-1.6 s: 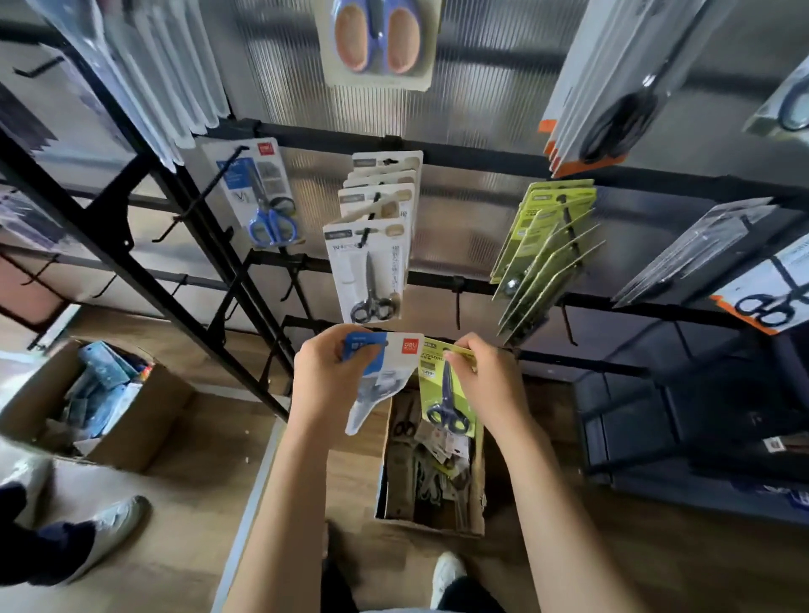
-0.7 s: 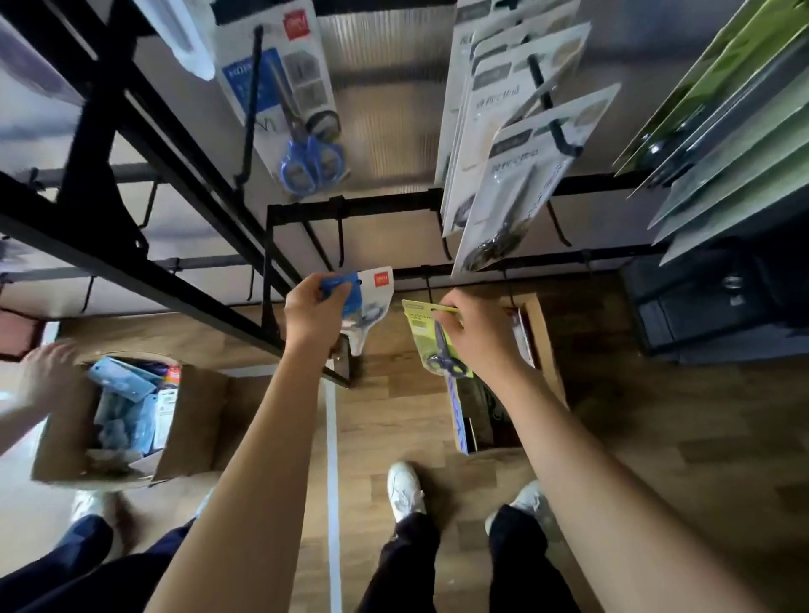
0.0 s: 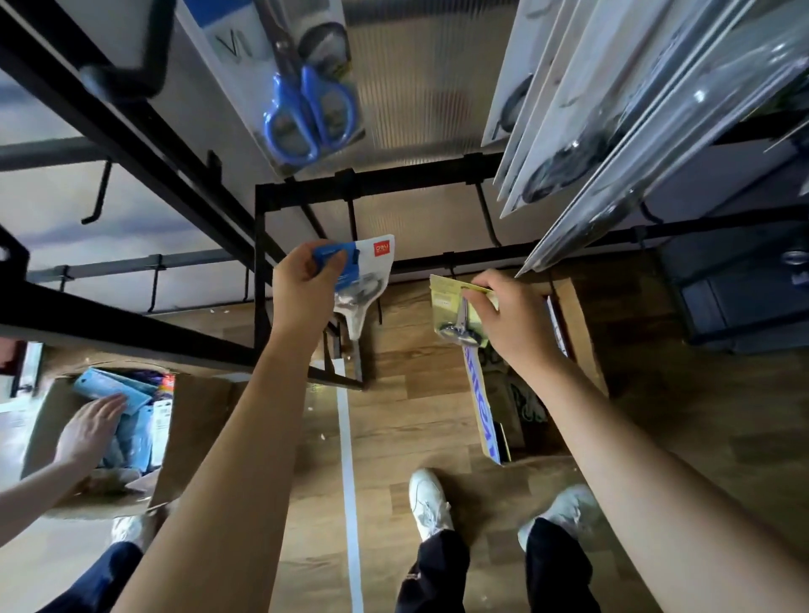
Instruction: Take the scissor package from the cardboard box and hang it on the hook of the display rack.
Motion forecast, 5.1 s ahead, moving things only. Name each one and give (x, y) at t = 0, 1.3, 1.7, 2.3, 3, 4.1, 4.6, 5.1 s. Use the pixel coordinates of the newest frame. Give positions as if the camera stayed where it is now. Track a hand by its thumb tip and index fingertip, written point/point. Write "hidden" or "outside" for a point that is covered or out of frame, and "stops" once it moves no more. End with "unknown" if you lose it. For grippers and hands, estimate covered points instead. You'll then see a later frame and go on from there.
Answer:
blue and white scissor package: (359, 278) (353, 225) stops
green scissor package: (459, 312) hidden (455, 231) stops
green scissor package: hidden hidden hidden hidden hidden (515, 368) (516, 364) (511, 350)
left hand: (338, 253)/(340, 244) (381, 309)/(364, 290) (412, 325)/(407, 306) (545, 392)/(539, 381) (512, 434)/(522, 419) (514, 365)/(501, 363) (514, 357)/(505, 354) (505, 341)/(493, 342)

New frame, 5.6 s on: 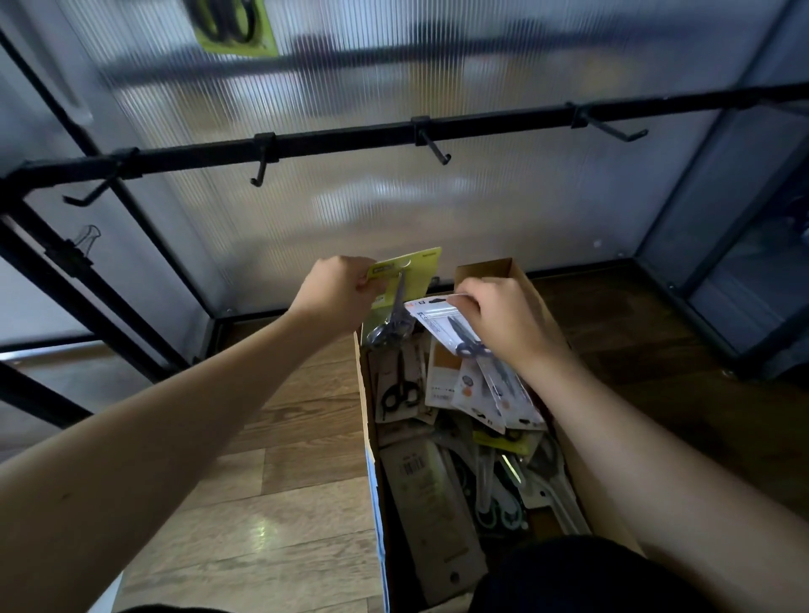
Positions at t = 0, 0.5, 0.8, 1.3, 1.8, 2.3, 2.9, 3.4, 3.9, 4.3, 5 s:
green scissor package: (398, 297) (334, 205) (255, 56) outside (223, 1) outside stops
white and orange scissor package: (453, 329) (406, 256) (357, 153) (368, 134) (366, 113) (389, 100) (453, 21) (461, 36) (435, 7) outside outside
left hand: (378, 276)/(364, 291) (292, 90)/(295, 74) outside outside outside outside outside outside outside (410, 123)/(403, 89) (435, 376)/(432, 363)
right hand: (454, 289)/(457, 291) (416, 141)/(419, 152) outside outside outside outside outside outside outside outside (481, 388)/(483, 387)

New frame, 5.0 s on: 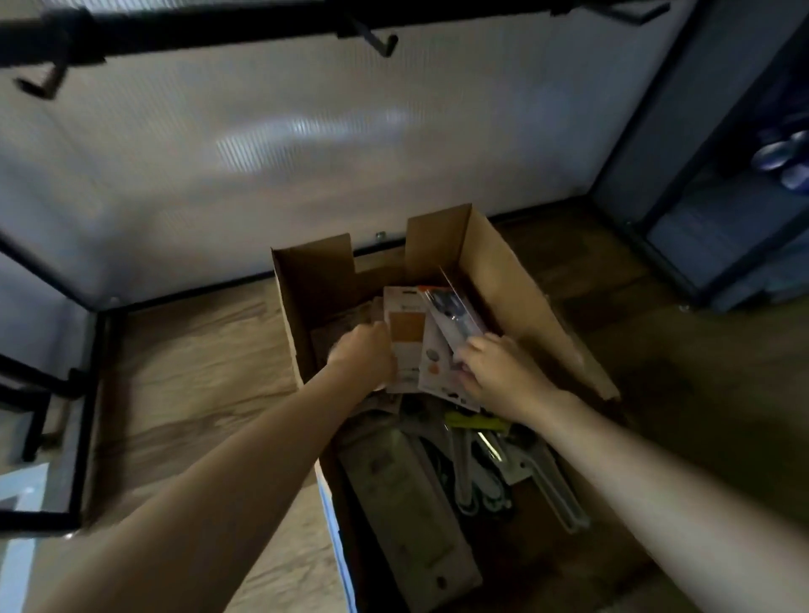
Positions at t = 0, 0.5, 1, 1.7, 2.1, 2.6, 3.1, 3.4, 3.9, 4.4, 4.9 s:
white and beige scissor package: (404, 336) (408, 337) (410, 331) (370, 338) (331, 309) (320, 261) (318, 275) (231, 99) hidden hidden hidden
white and orange scissor package: (455, 326) (464, 326) (467, 320) (449, 314) (419, 305) (459, 317) (430, 310) (427, 167) hidden hidden hidden
left hand: (394, 356)/(388, 339) (409, 334)/(399, 333) (417, 331)/(409, 330) (406, 287)/(429, 323) (343, 284)/(289, 285) (351, 257)/(330, 255) (325, 266)/(311, 269) (270, 172)/(245, 163) unknown
right hand: (450, 365)/(451, 361) (438, 387)/(433, 358) (456, 361)/(453, 331) (438, 326)/(433, 314) (438, 279)/(433, 270) (477, 239)/(476, 238) (476, 227)/(467, 226) (502, 89)/(484, 50) unknown

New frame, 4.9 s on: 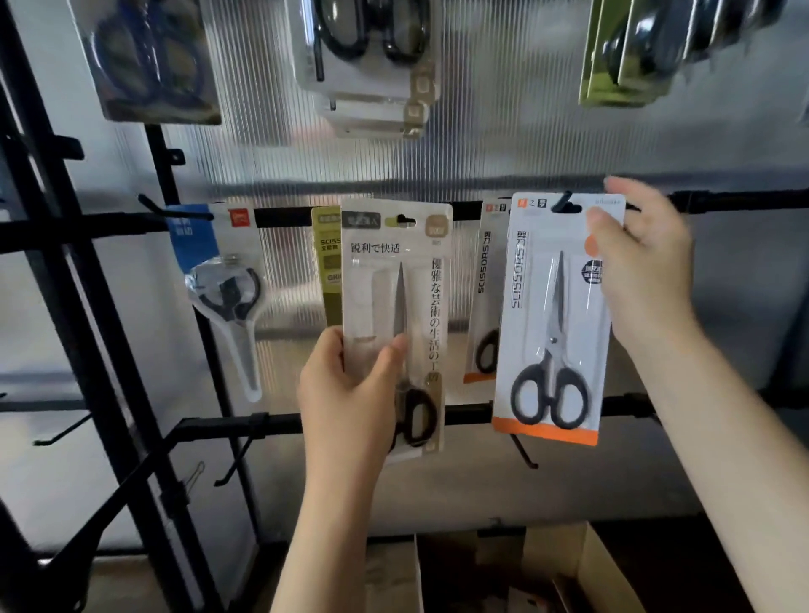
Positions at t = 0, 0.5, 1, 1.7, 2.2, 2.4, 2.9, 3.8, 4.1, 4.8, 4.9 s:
white and beige scissor package: (397, 326) (398, 340) (425, 339) (606, 357) outside (801, 282) (778, 285) (796, 300) (737, 304) (743, 288) (743, 288)
white and orange scissor package: (557, 317) (523, 294) (524, 285) stops
left hand: (400, 330)/(372, 357) (404, 343)/(395, 346) (428, 342)/(412, 362) (588, 365)/(567, 398) (777, 274)/(748, 303) (769, 270)/(745, 288) (759, 275)/(716, 295) (770, 270)/(743, 296) (713, 281)/(702, 300) (630, 383)/(620, 362) (620, 430)/(617, 411)
right hand: (598, 208)/(605, 175) (555, 214)/(561, 191) (553, 287)/(598, 239) (644, 393)/(644, 374) (806, 467)/outside (803, 466)/outside (735, 449)/(775, 425) (696, 441)/(736, 426) (695, 439)/(733, 423) (659, 439)/(697, 399) (635, 462)/(667, 414)

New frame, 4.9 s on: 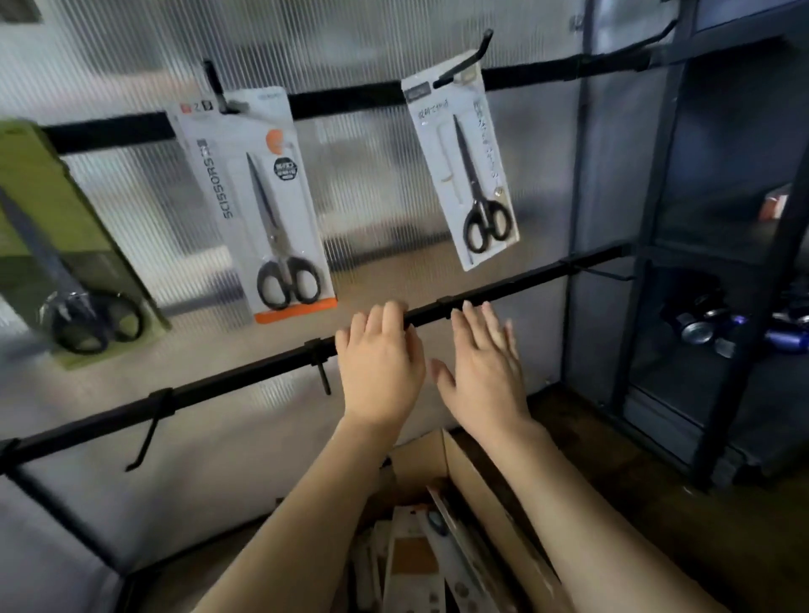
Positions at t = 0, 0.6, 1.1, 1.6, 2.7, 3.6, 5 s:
white and beige scissor package: (413, 565) (413, 565) (413, 565) (410, 563) (363, 472) (300, 321) (77, 240)
white and orange scissor package: (455, 562) (455, 562) (455, 562) (456, 569) (413, 519) (407, 374) (267, 224)
left hand: (405, 331)/(403, 315) (391, 562)/(385, 502) outside/(429, 583) outside/(420, 564) (334, 531)/(341, 495) (288, 344)/(280, 347) (39, 240)/(42, 296)
right hand: (429, 358)/(450, 305) (423, 535)/(405, 481) (484, 597)/(456, 591) (480, 586)/(461, 580) (423, 485)/(429, 494) (409, 286)/(412, 301) (261, 102)/(274, 145)

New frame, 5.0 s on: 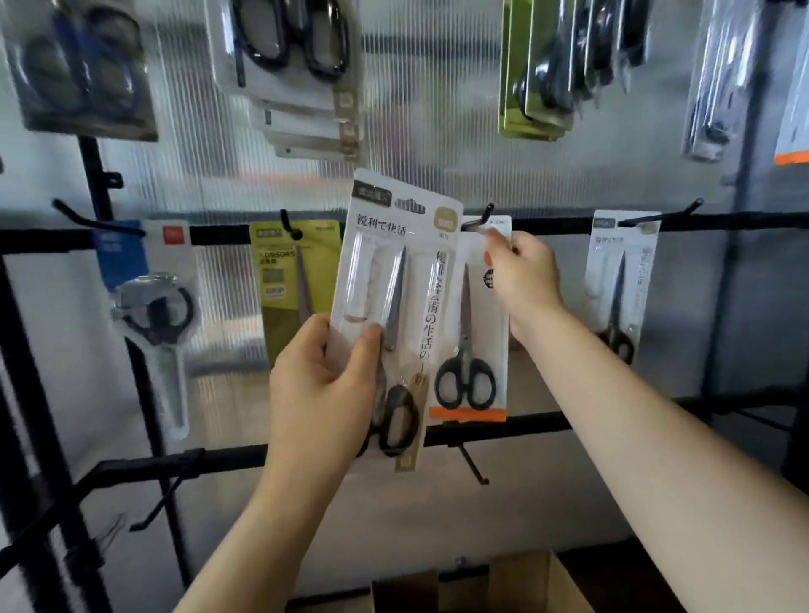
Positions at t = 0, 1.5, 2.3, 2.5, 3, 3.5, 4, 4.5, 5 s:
white and beige scissor package: (392, 319) (626, 306) (624, 298) (621, 295) (615, 317) (594, 292) (617, 320) hidden hidden
white and orange scissor package: (473, 319) (446, 311) (446, 311) (446, 311) (446, 311) (446, 311) (446, 311) (446, 311) hidden
left hand: (378, 316)/(369, 357) (681, 283)/(654, 308) (679, 273)/(672, 294) (677, 271)/(657, 294) (653, 289)/(658, 304) (625, 336)/(600, 339) (561, 609)/(546, 551) outside outside
right hand: (490, 227)/(486, 257) (688, 353)/(672, 357) (671, 385)/(672, 381) (669, 389)/(669, 385) (662, 409)/(667, 399) (647, 431)/(647, 416) (610, 554)/(602, 522) outside outside

